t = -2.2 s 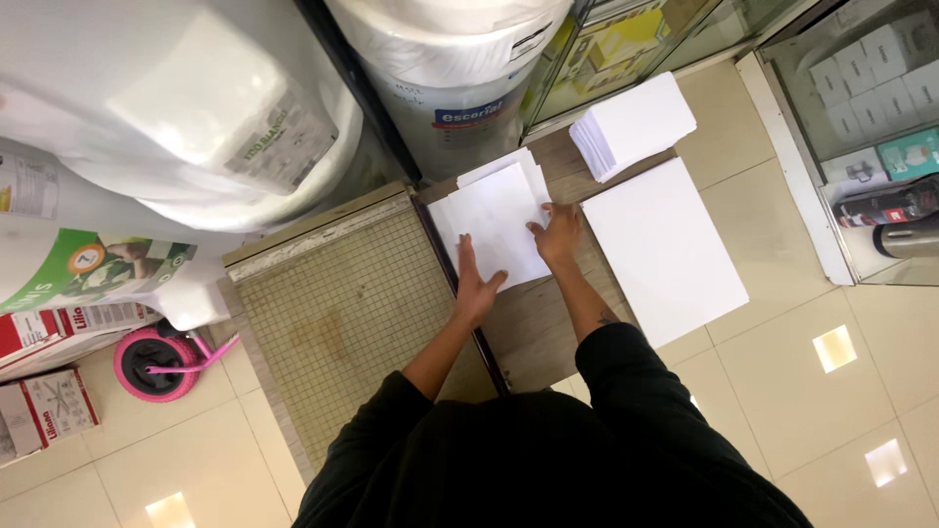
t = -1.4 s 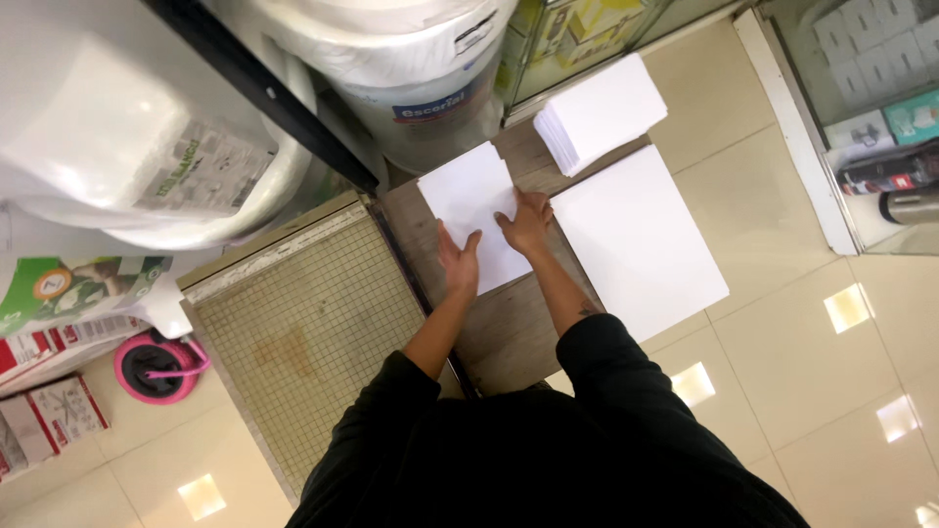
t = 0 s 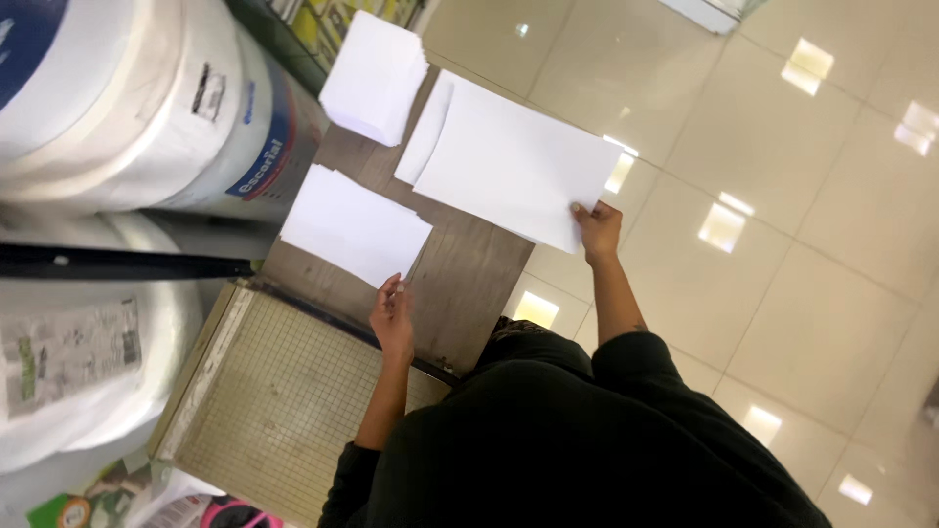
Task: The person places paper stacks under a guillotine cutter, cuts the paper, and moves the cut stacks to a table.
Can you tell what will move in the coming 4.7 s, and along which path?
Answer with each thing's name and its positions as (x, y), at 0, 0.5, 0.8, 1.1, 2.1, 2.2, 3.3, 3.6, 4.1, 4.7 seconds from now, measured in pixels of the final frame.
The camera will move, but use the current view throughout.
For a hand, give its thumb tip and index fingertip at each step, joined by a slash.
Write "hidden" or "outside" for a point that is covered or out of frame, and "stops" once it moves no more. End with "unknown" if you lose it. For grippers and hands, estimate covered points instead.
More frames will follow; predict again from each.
black guillotine blade arm: (95, 263) (95, 263) (95, 263) (95, 263) (95, 263) (95, 263) (95, 263) (95, 263) (95, 263) outside
white paper sheet: (516, 164) (432, 255) (365, 329) (333, 379) (331, 331) (334, 314) (335, 297) (328, 311) (317, 320) (315, 322)
left hand: (401, 289)/(397, 275) (334, 339)/(338, 328) (321, 435)/(313, 425) (311, 488)/(301, 480) (290, 437)/(273, 429) (298, 427)/(262, 417) (324, 403)/(274, 384) (325, 404)/(274, 385) (313, 408)/(261, 389) (311, 408)/(255, 390)
right hand: (574, 205)/(578, 200) (494, 241)/(495, 236) (408, 289)/(402, 273) (379, 325)/(372, 311) (396, 299)/(394, 288) (402, 280)/(401, 270) (397, 246)/(395, 236) (381, 242)/(378, 234) (174, 236)/(143, 228) outside

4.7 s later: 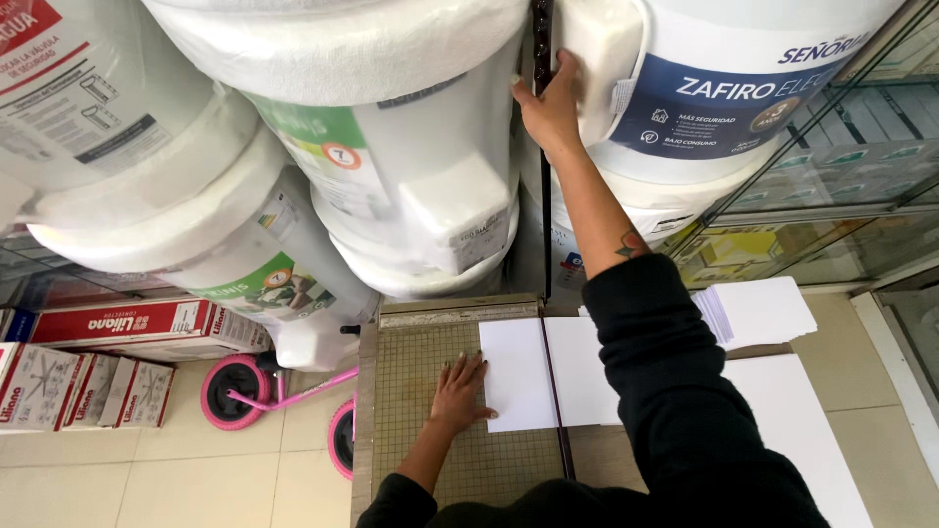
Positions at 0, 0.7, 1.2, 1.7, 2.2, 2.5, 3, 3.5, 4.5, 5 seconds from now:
black guillotine blade arm: (544, 132) (565, 292) (596, 474) (577, 440) (594, 497) (576, 461) (549, 214) (547, 185) (543, 225) (543, 225)
white paper sheet: (546, 373) (546, 372) (545, 378) (523, 380) (525, 378) (518, 381) (520, 379) (520, 370) (597, 363) (622, 360)
left hand: (493, 414)/(485, 362) (494, 410)/(486, 360) (496, 418)/(488, 369) (503, 425)/(490, 371) (498, 420)/(489, 370) (498, 421)/(488, 369) (495, 420)/(486, 368) (497, 411)/(489, 358) (607, 399)/(572, 361) (647, 381)/(600, 348)
right hand: (520, 78)/(559, 50) (556, 258)/(568, 254) outside outside outside (599, 494)/(610, 463) (542, 223)/(563, 159) (532, 223)/(549, 192) (633, 373)/(643, 363) (634, 356)/(655, 347)

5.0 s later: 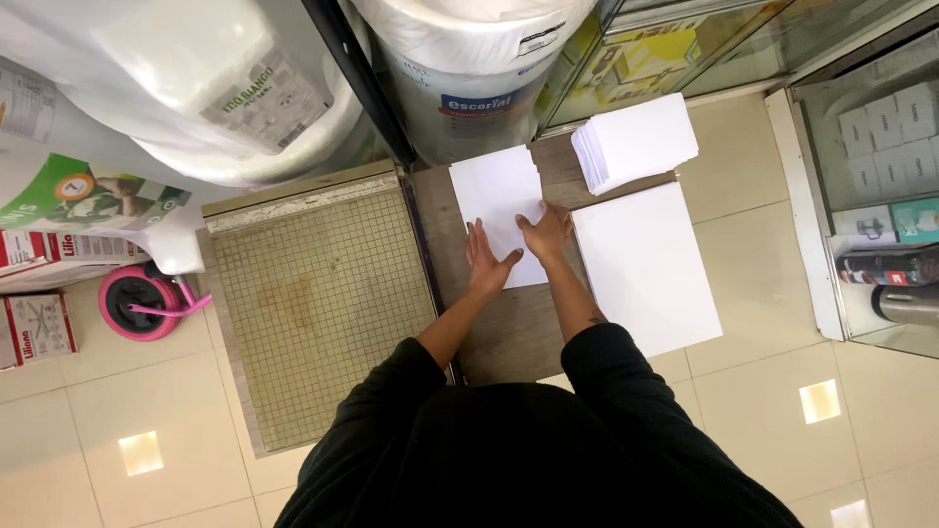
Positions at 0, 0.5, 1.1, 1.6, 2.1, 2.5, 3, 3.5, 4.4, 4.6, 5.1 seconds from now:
white paper sheet: (647, 270) (647, 270) (648, 277) (651, 282) (652, 279) (661, 296) (551, 290) (407, 308) (354, 297) (362, 279) (385, 260)
left hand: (522, 248)/(475, 216) (500, 245)/(460, 220) (424, 291)/(426, 288) (423, 289)/(423, 294) (424, 287)/(424, 292) (419, 290)/(420, 293) (400, 312)/(423, 309) (299, 355)/(309, 343) (268, 343)/(269, 329) (309, 339)/(274, 305) (357, 305)/(350, 275)
right hand: (517, 217)/(542, 202) (523, 238)/(541, 207) (653, 332)/(704, 350) (653, 351)/(682, 365) (672, 363)/(681, 373) (675, 376)/(680, 374) (609, 351)/(611, 343) (477, 331)/(482, 324) (439, 312)/(457, 294) (426, 296)/(440, 266) (361, 297)/(348, 270)

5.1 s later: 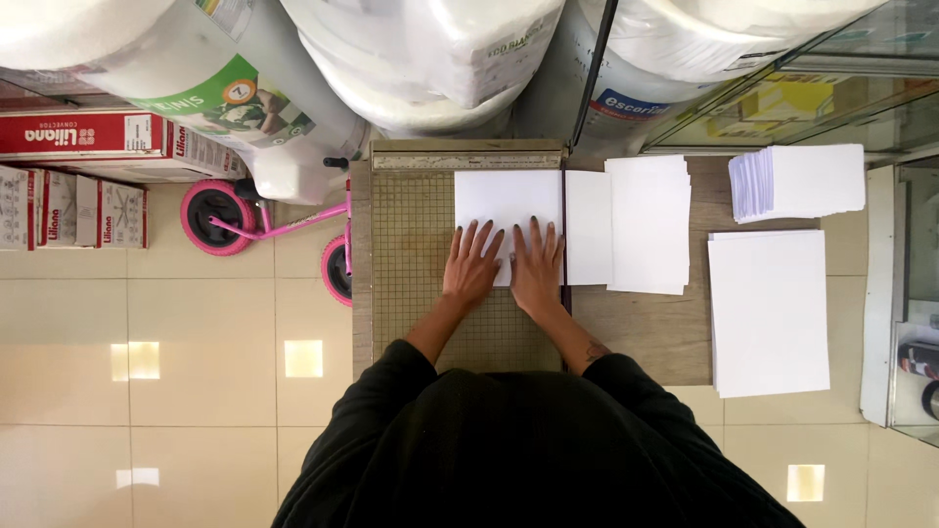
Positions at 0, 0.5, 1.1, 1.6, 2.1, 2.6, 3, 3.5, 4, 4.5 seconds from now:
white paper sheet: (534, 227) (542, 230) (551, 228) (549, 223) (554, 221) (557, 222) stops
left hand: (500, 263)/(502, 233) (497, 265)/(497, 233) (499, 262)/(491, 224) stops

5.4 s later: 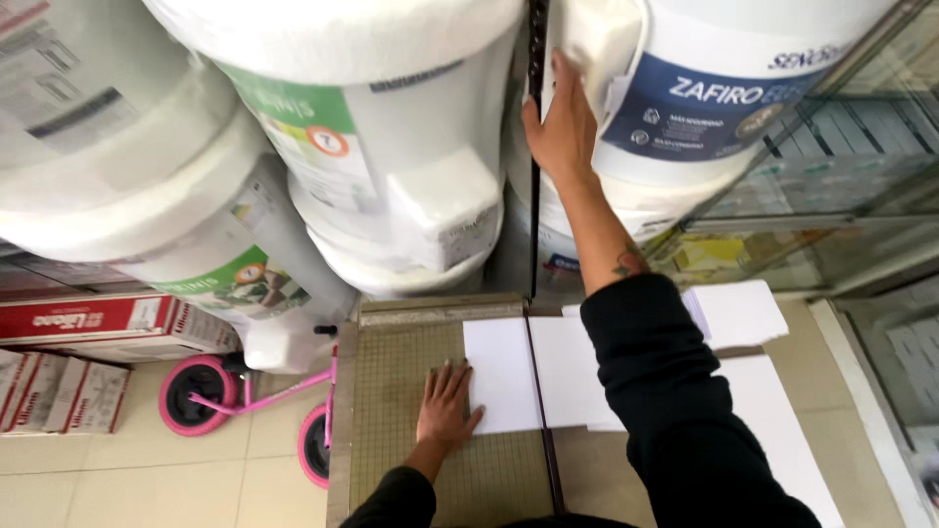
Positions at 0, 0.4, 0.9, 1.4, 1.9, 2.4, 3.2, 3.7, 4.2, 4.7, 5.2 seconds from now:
black guillotine blade arm: (536, 139) (540, 137) (584, 285) (578, 489) (561, 444) (592, 488) (545, 228) (539, 209) stops
thin pile of white half sheets: (619, 360) (619, 360) (619, 360) (619, 360) (619, 360) (619, 360) (619, 360) (619, 360) (619, 360) (600, 357) (597, 361)
white paper sheet: (537, 374) (537, 375) (539, 377) (534, 385) (509, 387) (514, 386) (508, 381) (508, 378) (571, 372) (581, 368) (605, 362)
left hand: (485, 406)/(470, 366) (484, 408)/(471, 368) (488, 413)/(474, 372) (490, 421)/(476, 381) (491, 423)/(475, 383) (492, 423)/(477, 382) (492, 415)/(479, 376) (495, 416)/(480, 376) (495, 393)/(477, 359) (604, 379)/(561, 353) (594, 346)/(573, 315)
right hand: (532, 98)/(556, 53) (529, 82)/outside (578, 292)/(631, 259) outside outside outside (559, 210)/(549, 174) (541, 315)/(562, 303) (601, 380)/(607, 366) (631, 369)/(653, 363) (632, 412)/(651, 368)

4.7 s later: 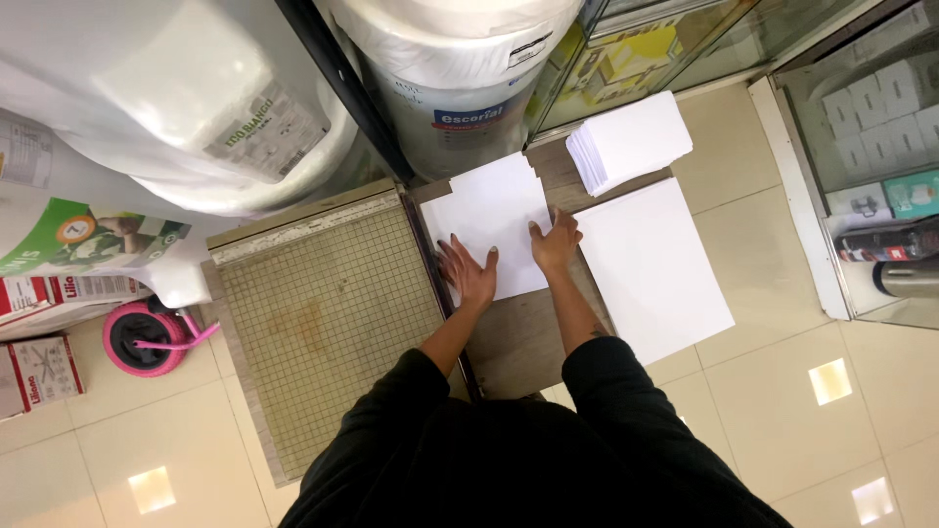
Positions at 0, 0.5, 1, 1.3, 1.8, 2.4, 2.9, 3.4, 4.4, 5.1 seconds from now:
white paper sheet: (477, 239) (499, 227) (501, 217) (499, 211) (496, 213) (498, 221) stops
left hand: (497, 248)/(451, 230) (486, 211)/(457, 181) (490, 174)/(472, 157) (490, 177)/(475, 156) (491, 180)/(474, 158) (493, 256)/(497, 232) (430, 350)/(424, 327) (413, 384)/(396, 356) (415, 384)/(398, 362) (408, 381)/(390, 351)
right hand: (531, 225)/(555, 212) (532, 272)/(547, 221) (527, 263)/(536, 231) (523, 253)/(534, 220) (517, 256)/(529, 221) (641, 303)/(684, 306) (665, 338)/(682, 352) (654, 333)/(664, 348) (658, 357)/(664, 358) (658, 366)/(659, 374)

